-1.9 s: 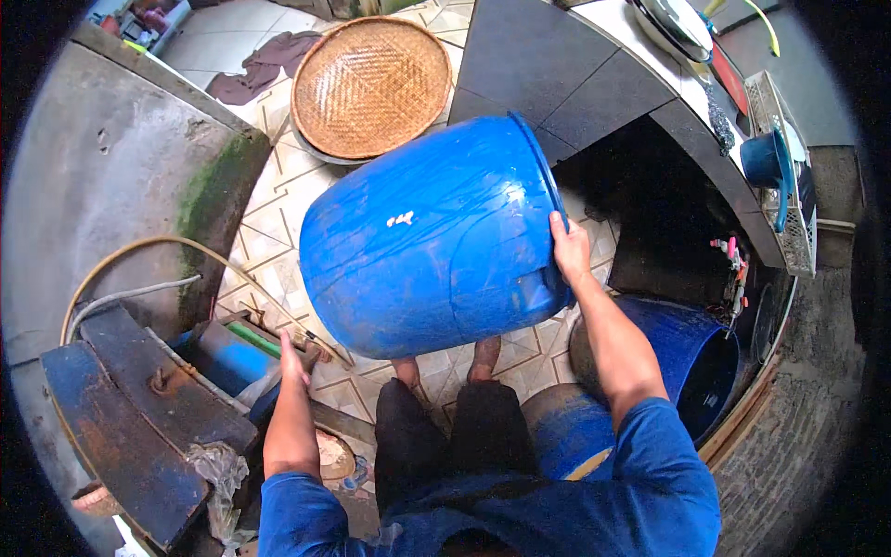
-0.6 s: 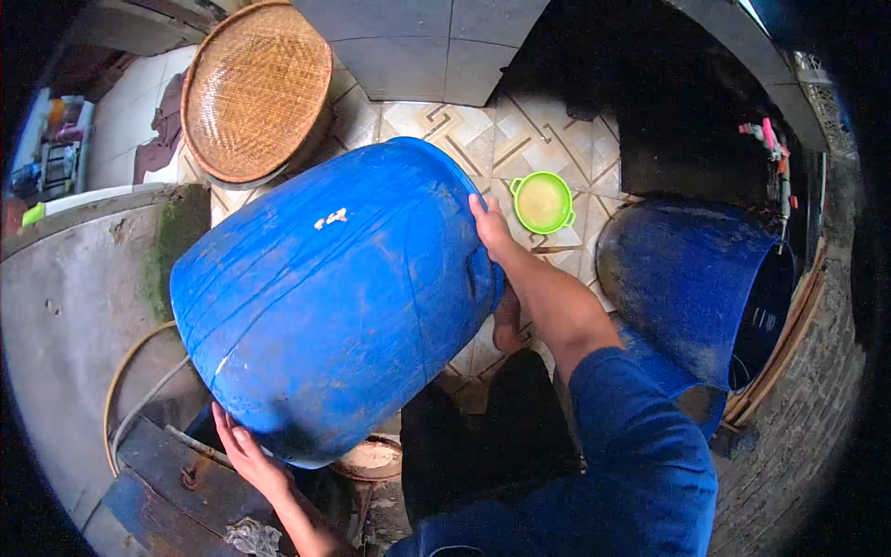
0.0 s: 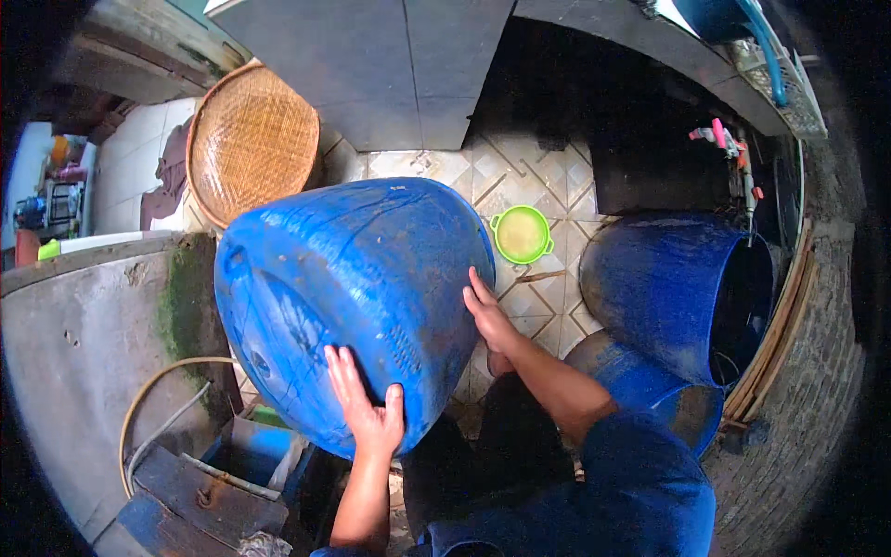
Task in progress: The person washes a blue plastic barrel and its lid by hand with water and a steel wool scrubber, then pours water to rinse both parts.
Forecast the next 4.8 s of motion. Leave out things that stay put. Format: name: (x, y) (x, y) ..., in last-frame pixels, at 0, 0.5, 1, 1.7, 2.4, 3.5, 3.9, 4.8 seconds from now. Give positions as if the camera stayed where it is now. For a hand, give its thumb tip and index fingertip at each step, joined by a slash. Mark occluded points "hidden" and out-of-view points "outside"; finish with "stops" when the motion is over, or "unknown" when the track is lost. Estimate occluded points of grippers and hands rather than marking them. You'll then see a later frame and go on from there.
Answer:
large blue plastic barrel: (348, 309) (379, 274) stops
teal plastic water dipper: (724, 17) (724, 17) (724, 17) (779, 202) (724, 299) (490, 259) (691, 101) outside
left hand: (396, 384)/(339, 350) (429, 342)/(386, 312) (437, 340)/(393, 306) (422, 337)/(386, 303) (424, 338)/(386, 305) (414, 287)/(377, 262) (410, 293)/(371, 266) (410, 297)/(370, 270)
right hand: (464, 289)/(471, 271) (510, 254)/(504, 253) (725, 76)/(773, 54) (756, 272)/(742, 274) (725, 328)/(717, 329) (552, 324)/(550, 320) (739, 243)/(721, 227) (663, 42)/(668, 31)

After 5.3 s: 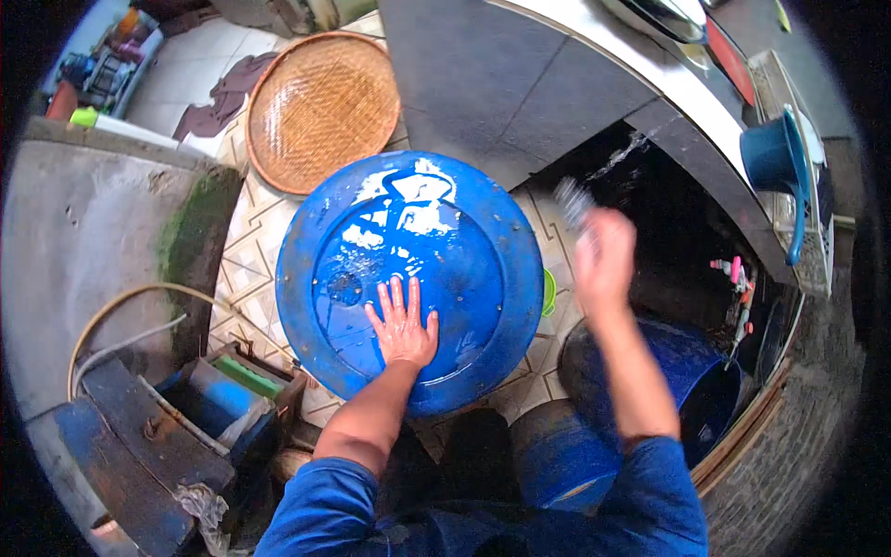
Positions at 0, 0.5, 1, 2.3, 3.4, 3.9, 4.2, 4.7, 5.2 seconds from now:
steel wool scrubber: (574, 203) (389, 269) (305, 261) (301, 212) (494, 160) (346, 170) (484, 158) (458, 151) (538, 276)
left hand: (432, 314)/(410, 278) (364, 324)/(334, 298) (388, 332)/(358, 304) (397, 327)/(370, 300) (383, 334)/(352, 306) (380, 334)/(348, 305) unknown
right hand: (585, 238)/(593, 216) (401, 284)/(390, 260) (310, 280)/(304, 260) (299, 243)/(298, 234) (492, 165)/(497, 167) (348, 172)/(354, 172) (478, 158)/(484, 161) (461, 163)/(467, 157) (535, 290)/(549, 273)

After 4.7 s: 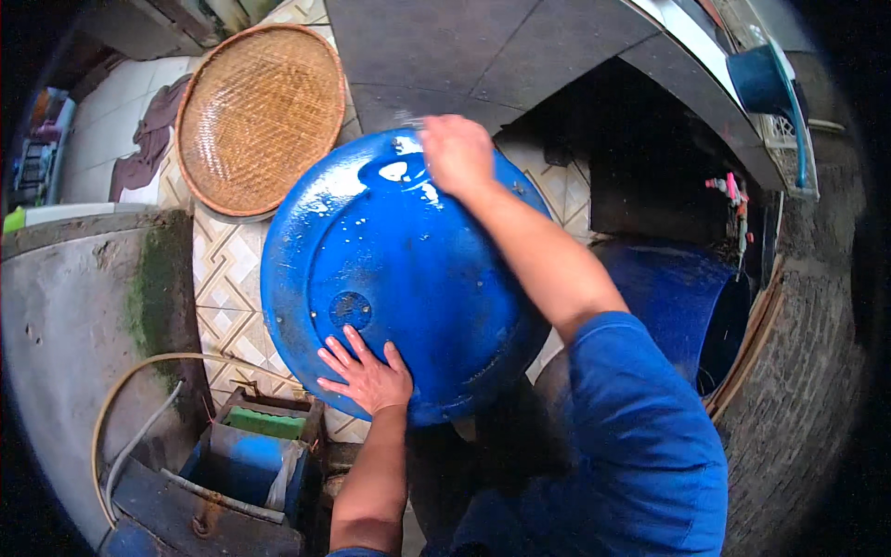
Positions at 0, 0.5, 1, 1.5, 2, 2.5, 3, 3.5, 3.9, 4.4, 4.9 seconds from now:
large blue plastic barrel: (404, 278) (403, 276) (409, 278) (407, 246) (408, 245) (409, 243) (406, 250) (402, 256) (367, 280) (363, 284) (372, 275)
steel wool scrubber: (418, 125) (538, 237) (528, 326) (539, 225) (546, 230) (533, 158) (475, 338) (527, 293) (460, 185) (470, 272) (465, 307)
left hand: (384, 346)/(342, 327) (374, 346)/(331, 329) (366, 345)/(325, 329) (372, 304)/(325, 301) unknown
right hand: (426, 138)/(429, 130) (540, 253)/(548, 230) (529, 333)/(541, 307) (538, 248)/(546, 223) (536, 258)/(548, 231) (533, 185)/(539, 163) (486, 348)/(481, 326) (524, 302)/(537, 277) (469, 208)/(466, 180) (478, 294)/(479, 262) (479, 326)/(475, 294)

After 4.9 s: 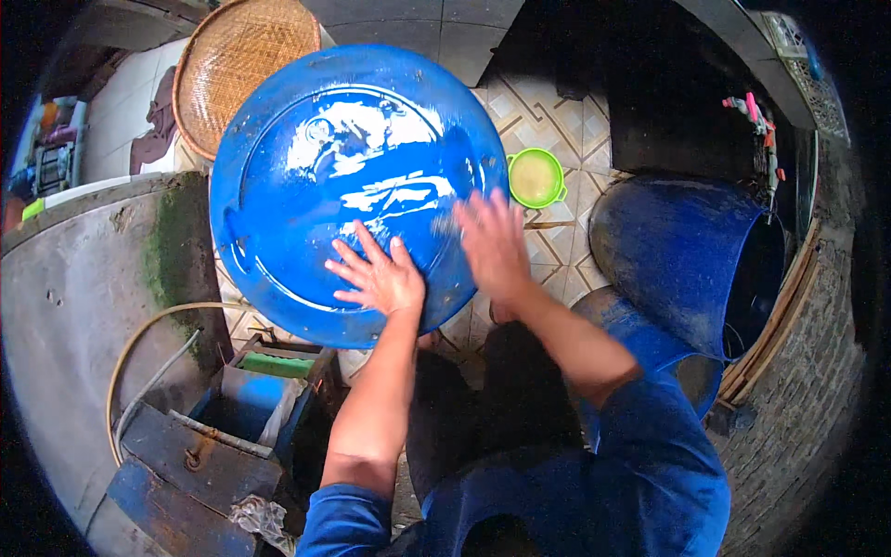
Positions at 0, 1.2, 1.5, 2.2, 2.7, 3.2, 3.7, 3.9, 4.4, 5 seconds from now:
large blue plastic barrel: (358, 195) (374, 189) (372, 182) hidden hidden (362, 186) (354, 188) (350, 189) (350, 188) (351, 195)
steel wool scrubber: (451, 223) (415, 306) (459, 211) (492, 76) (503, 113) (286, 70) (340, 31) (270, 89) (266, 284) (351, 325)
left hand: (397, 240)/(355, 222) (352, 296)/(324, 268) (350, 296)/(318, 271) unknown
right hand: (468, 244)/(461, 208) (433, 319)/(426, 290) (469, 240)/(464, 207) (500, 100)/(505, 74) (502, 133)/(512, 105) (287, 79)/(293, 69) (344, 28)/(356, 28) (268, 88)/(276, 81) (276, 289)/(267, 280) (375, 329)/(353, 331)

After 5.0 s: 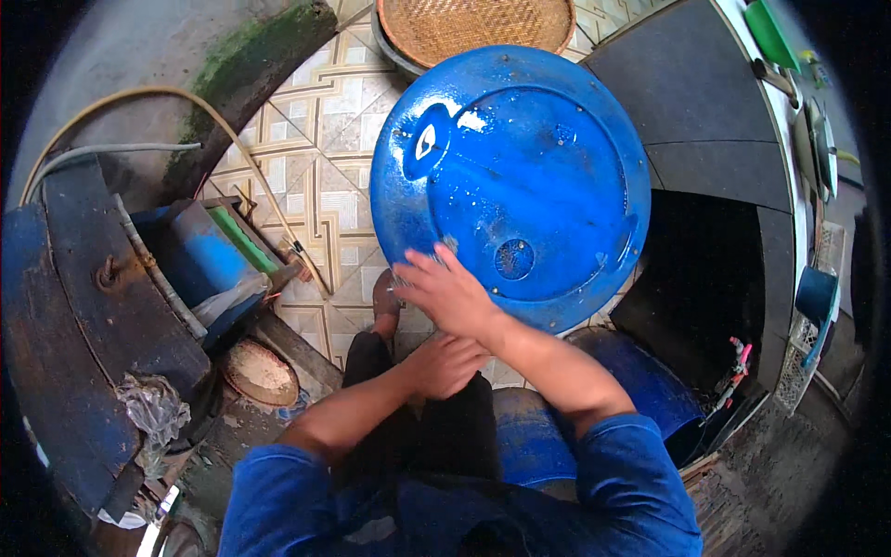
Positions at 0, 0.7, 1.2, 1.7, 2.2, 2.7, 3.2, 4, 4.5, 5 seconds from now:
steel wool scrubber: (404, 283) (422, 163) (482, 75) (612, 108) (589, 315) (432, 253) (580, 318) (586, 328) (548, 325) (450, 271)
left hand: (469, 371)/(482, 350) (410, 215)/(372, 194) (408, 221)/(370, 200) (408, 220)/(369, 199) (404, 210)/(366, 191) (382, 230)/(361, 205) (435, 311)/(434, 288) (405, 329)/(394, 312) (584, 347)/(583, 339) (472, 283)/(471, 276)
right hand: (423, 303)/(401, 288) (436, 182)/(434, 142) (482, 90)/(490, 69) (621, 109)/(620, 116) (582, 308)/(593, 309) (468, 248)/(465, 232) (626, 332)/(619, 319) (624, 349)/(615, 336) (660, 358)/(678, 333) (807, 298)/(792, 299)

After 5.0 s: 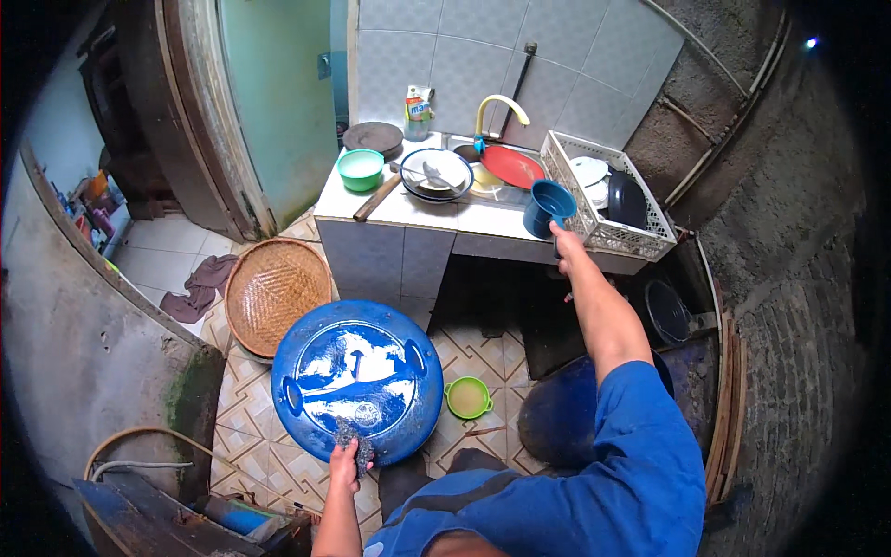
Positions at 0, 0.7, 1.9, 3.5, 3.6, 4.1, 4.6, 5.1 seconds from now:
teal plastic water dipper: (550, 209) (479, 312) (467, 295) (632, 399) (642, 396) (573, 374) (471, 358) (473, 343)
steel wool scrubber: (354, 446) (379, 416) (301, 361) (497, 214) stops
left hand: (353, 440)/(355, 438) (380, 412)/(379, 410) (310, 365)/(298, 353) (485, 245)/(464, 224) (462, 319)/(454, 295) unknown
right hand: (547, 220)/(553, 232) (508, 334)/(511, 341) (497, 358)/(499, 345) (634, 430)/(631, 431) (648, 432)/(644, 431) (610, 415)/(605, 411) (503, 395)/(500, 394) (504, 382)/(503, 379)

